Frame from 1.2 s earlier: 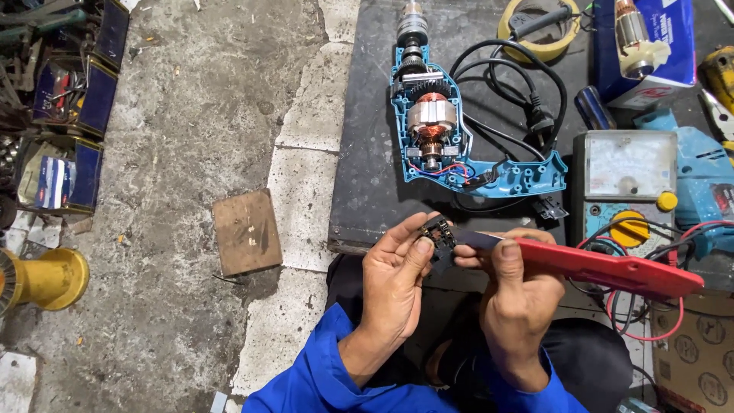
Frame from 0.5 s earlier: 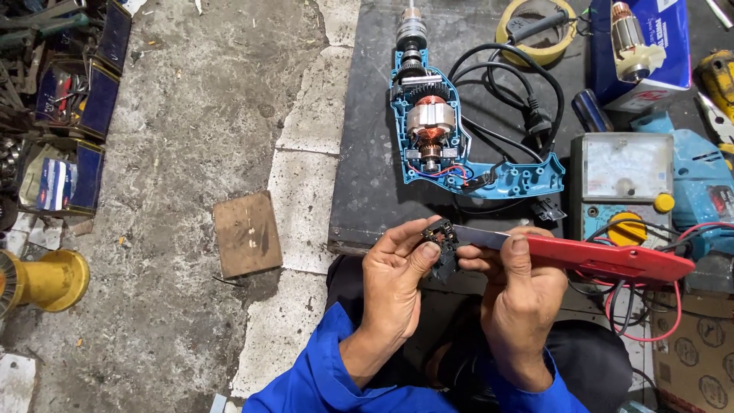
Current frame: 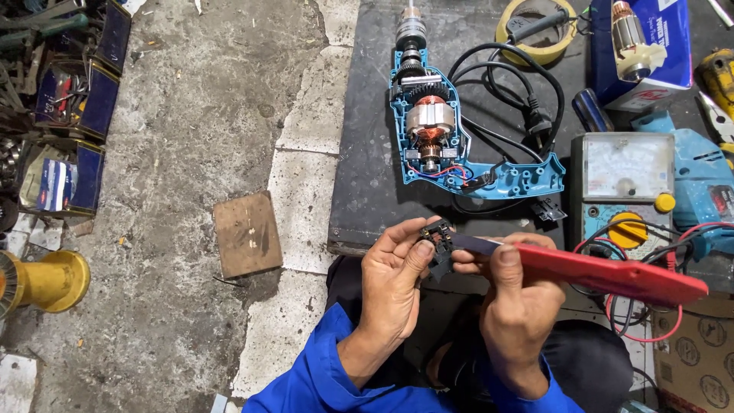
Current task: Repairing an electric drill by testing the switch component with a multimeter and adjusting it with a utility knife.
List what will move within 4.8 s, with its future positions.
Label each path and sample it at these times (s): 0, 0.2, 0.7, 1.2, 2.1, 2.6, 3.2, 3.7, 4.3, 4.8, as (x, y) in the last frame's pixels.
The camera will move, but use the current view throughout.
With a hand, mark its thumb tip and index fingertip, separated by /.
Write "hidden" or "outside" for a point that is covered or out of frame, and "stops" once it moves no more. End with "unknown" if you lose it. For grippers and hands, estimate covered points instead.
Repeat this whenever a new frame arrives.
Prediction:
red utility knife: (581, 268) (572, 290) (546, 284) (545, 289) (581, 308) (575, 306) (562, 299) (576, 297) (593, 283) (588, 280)
right hand: (503, 243)/(506, 241) (481, 254)/(493, 248) (459, 251)/(463, 245) (459, 260)/(467, 249) (491, 267)/(500, 256) (486, 264)/(498, 254) (476, 259)/(486, 250) (487, 255)/(499, 246) (501, 252)/(504, 247) (501, 250)/(505, 245)

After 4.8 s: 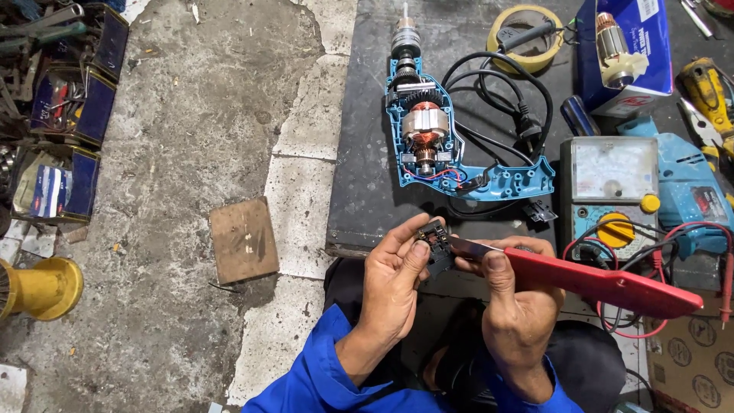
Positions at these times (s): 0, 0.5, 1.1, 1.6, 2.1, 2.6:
small black drill switch: (435, 244) (438, 244) (437, 244) (438, 246) (401, 237) (372, 216)
red utility knife: (578, 276) (583, 268) (582, 270) (581, 271) (643, 280) (663, 261)
left hand: (427, 244)/(427, 217) (431, 246)/(429, 220) (430, 245)/(429, 218) (429, 245)/(428, 217) (389, 233)/(388, 207) (356, 211)/(357, 186)
right hand: (494, 249)/(499, 244) (502, 245)/(504, 240) (503, 246)/(505, 242) (502, 246)/(504, 243) (589, 248)/(598, 248) (573, 273)/(566, 256)

